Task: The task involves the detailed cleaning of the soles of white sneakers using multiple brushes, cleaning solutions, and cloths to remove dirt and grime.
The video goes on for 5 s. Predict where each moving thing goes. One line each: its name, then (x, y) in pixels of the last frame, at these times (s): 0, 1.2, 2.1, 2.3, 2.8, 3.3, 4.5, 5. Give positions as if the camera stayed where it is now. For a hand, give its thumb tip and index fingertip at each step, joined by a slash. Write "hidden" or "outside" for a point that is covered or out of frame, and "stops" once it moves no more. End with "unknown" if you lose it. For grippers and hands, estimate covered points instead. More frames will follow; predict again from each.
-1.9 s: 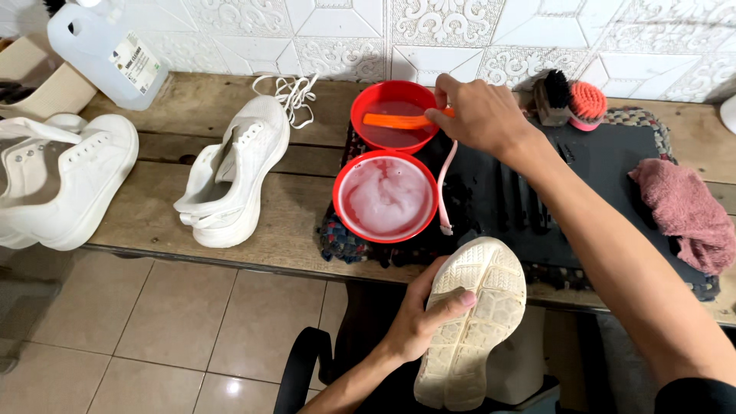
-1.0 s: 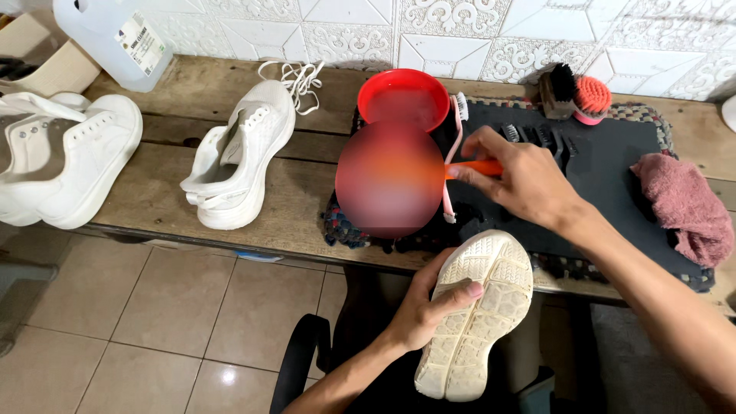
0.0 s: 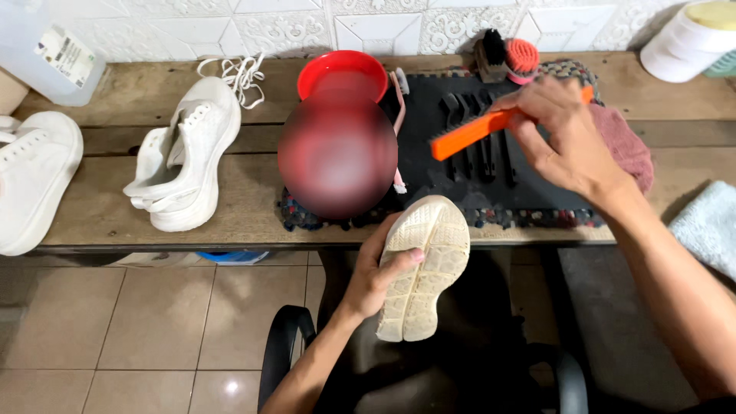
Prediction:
white sneaker with dirty cream sole: (422, 267) (457, 297) (453, 299) (452, 297) (451, 300) (451, 296) (448, 302) (442, 295)
orange long-handled brush: (506, 118) (543, 212) (550, 193) (530, 220) (519, 240) (523, 216) (511, 239) (513, 245)
left hand: (422, 253)/(425, 216) (468, 272)/(471, 237) (461, 276)/(465, 239) (460, 271)/(462, 235) (460, 271)/(463, 240) (459, 266)/(460, 239) (450, 262)/(457, 233) (443, 266)/(450, 240)
right hand: (511, 115)/(498, 114) (523, 177)/(546, 212) (524, 173)/(547, 206) (512, 182)/(538, 217) (506, 189)/(527, 223) (493, 182)/(519, 215) (499, 190)/(520, 225) (499, 195)/(522, 231)

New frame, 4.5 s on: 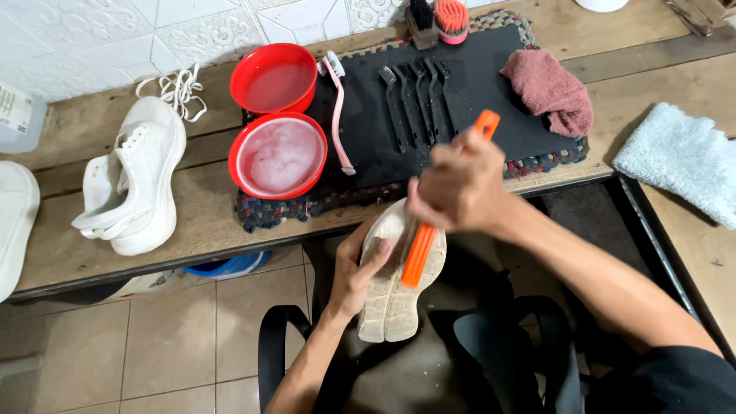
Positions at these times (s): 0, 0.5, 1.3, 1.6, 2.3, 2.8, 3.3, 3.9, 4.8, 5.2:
orange long-handled brush: (446, 200) (447, 205) (459, 213) (463, 206) (464, 195) (472, 155) (469, 131) (462, 161) (445, 208) (466, 158)
left hand: (391, 233)/(398, 204) (390, 239)/(397, 212) (374, 232)/(387, 202) (372, 232)/(385, 202) (380, 233)/(391, 206) (391, 235)/(398, 210) (393, 236)/(401, 212) (391, 231)/(395, 205) (375, 231)/(381, 210) (373, 230)/(387, 215)
right hand: (424, 155)/(454, 185) (423, 159)/(456, 190) (436, 165)/(467, 199) (442, 162)/(473, 196) (434, 164)/(466, 195) (432, 144)/(461, 176) (434, 134)/(457, 162) (422, 145)/(451, 176) (424, 163)/(455, 195) (440, 150)/(458, 178)

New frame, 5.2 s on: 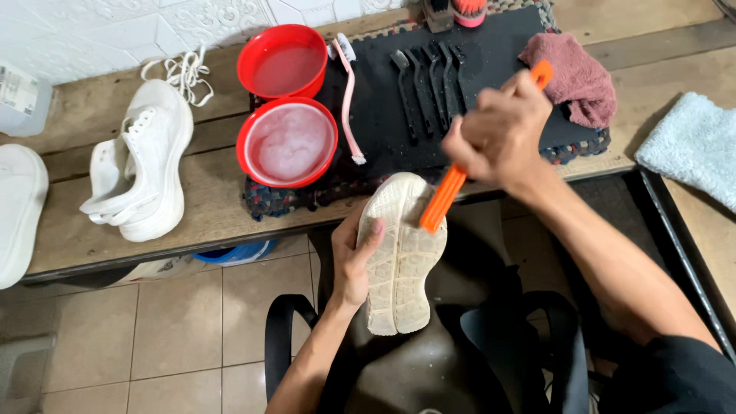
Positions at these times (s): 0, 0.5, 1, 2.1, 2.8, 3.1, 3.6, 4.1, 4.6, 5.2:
white sneaker with dirty cream sole: (401, 254) (392, 244) (371, 235) (383, 249) (384, 250) (387, 243) (405, 258) (402, 259) (404, 251) (401, 259)
orange long-handled brush: (480, 148) (422, 41) (312, 39) (311, 113) (337, 101) (448, 96) (476, 194) (479, 218) (489, 210) (487, 218)
left hand: (382, 222)/(396, 207) (367, 215)/(381, 182) (352, 201)/(371, 179) (373, 213)/(388, 182) (369, 213)/(383, 185) (370, 212)/(387, 187) (405, 219)/(412, 190) (389, 226)/(397, 202) (394, 214)/(406, 186) (383, 220)/(395, 200)
right hand: (453, 140)/(471, 170) (400, 41)/(424, 19) (303, 38)/(296, 27) (311, 122)/(309, 116) (344, 116)/(334, 102) (443, 95)/(440, 101) (455, 155)/(485, 184) (463, 171)/(491, 202) (472, 170)/(496, 203) (471, 165)/(498, 197)

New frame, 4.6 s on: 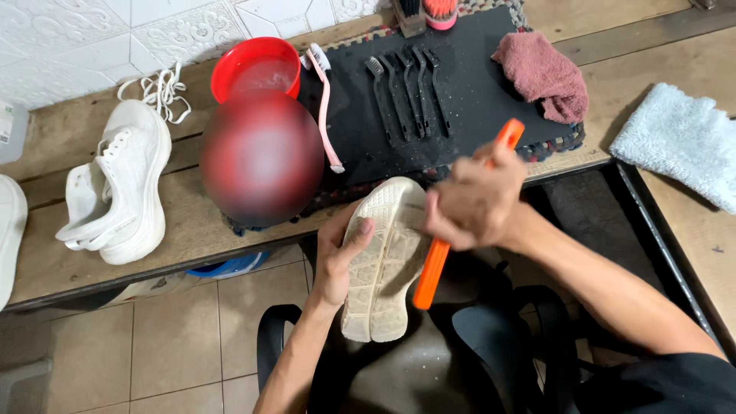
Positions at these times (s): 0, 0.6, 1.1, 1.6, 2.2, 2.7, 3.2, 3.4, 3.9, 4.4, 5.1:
white sneaker with dirty cream sole: (383, 260) (380, 268) (383, 269) (385, 266) (396, 267) (396, 264) (400, 269) (400, 270) (397, 266) (392, 263) (386, 263)
orange long-handled brush: (462, 215) (459, 223) (456, 234) (461, 220) (450, 211) (441, 216) (443, 191) (461, 148) (464, 149) (448, 171) (446, 212)
left hand: (369, 223)/(381, 195) (360, 230)/(373, 208) (362, 230)/(372, 200) (366, 231)/(380, 201) (386, 236)/(395, 217) (393, 238)/(398, 217) (354, 223)/(371, 229) (352, 229)/(396, 215) (356, 243)/(383, 230) (349, 241)/(368, 202) (342, 235)/(368, 208)
right hand: (442, 176)/(469, 207) (441, 172)/(470, 202) (442, 186)/(470, 217) (443, 177)/(470, 208) (428, 164)/(456, 198) (422, 172)/(451, 201) (419, 160)/(446, 194) (426, 140)/(456, 172) (435, 137)/(466, 171) (430, 145)/(457, 177) (424, 169)/(454, 202)

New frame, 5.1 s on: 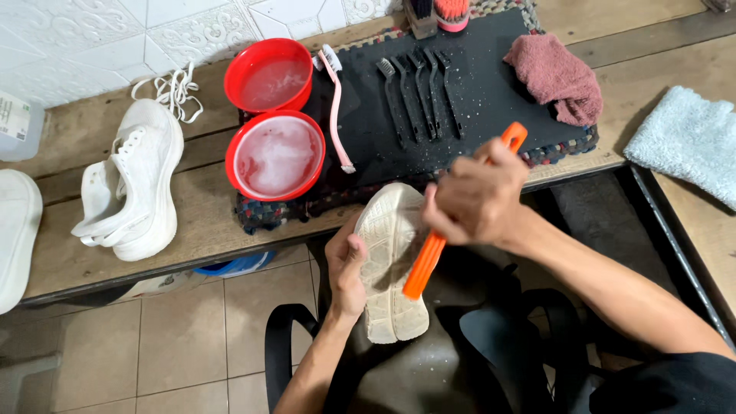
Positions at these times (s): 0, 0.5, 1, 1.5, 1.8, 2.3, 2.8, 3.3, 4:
white sneaker with dirty cream sole: (394, 263) (394, 269) (391, 268) (389, 273) (393, 271) (401, 263) (411, 266) (400, 269) (395, 261)
orange long-handled brush: (459, 212) (465, 193) (480, 192) (507, 46) (506, 68) (494, 87) stops
dusty pink cloth: (555, 77) (555, 77) (555, 77) (555, 77) (555, 77) (553, 59) (447, 197) (425, 234) (511, 156)
left hand: (350, 235)/(376, 208) (348, 234)/(362, 236) (339, 233)/(364, 209) (346, 234)/(358, 235) (351, 233)/(374, 208) (361, 229)/(385, 203) (381, 234)/(397, 201) (364, 238)/(379, 206) (350, 233)/(368, 199)
right hand: (435, 169)/(464, 203) (438, 159)/(470, 199) (455, 166)/(482, 201) (516, 51)/(517, 59) (509, 79)/(504, 78) (543, 81)/(563, 50) (431, 224)/(439, 197) (447, 252)/(439, 226) (511, 179)/(532, 170)

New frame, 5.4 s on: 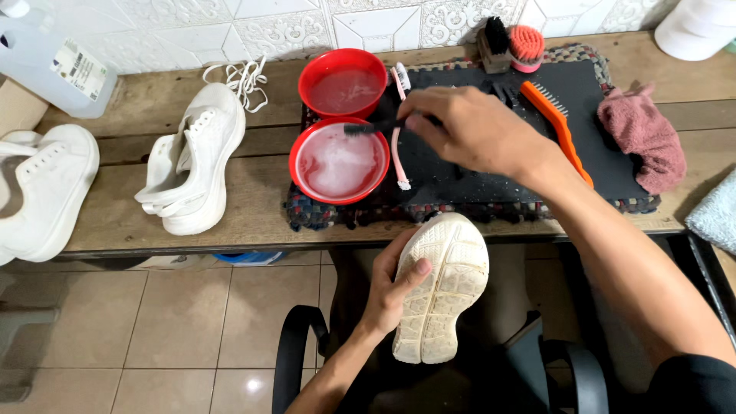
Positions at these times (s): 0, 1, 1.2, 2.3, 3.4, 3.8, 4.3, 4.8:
white sneaker with dirty cream sole: (439, 287) (422, 273) (439, 279) (434, 278) (463, 289) (456, 286) (452, 287) (439, 283)
small black detail brush: (393, 124) (489, 217) (502, 239) (517, 241) (507, 237) (511, 209) (505, 212) (505, 212)
left hand: (426, 260)/(439, 229) (403, 246)/(414, 215) (421, 250)/(431, 229) (408, 249)/(417, 252) (455, 251)/(449, 254) (449, 250)/(442, 265) (443, 251)/(437, 268) (419, 254)/(432, 237)
right hand: (410, 112)/(404, 111) (502, 221)/(491, 207) (511, 242)/(508, 231) (530, 244)/(521, 238) (494, 247)/(517, 219) (498, 240)/(517, 205) (493, 238)/(519, 213) (494, 223)/(524, 212)

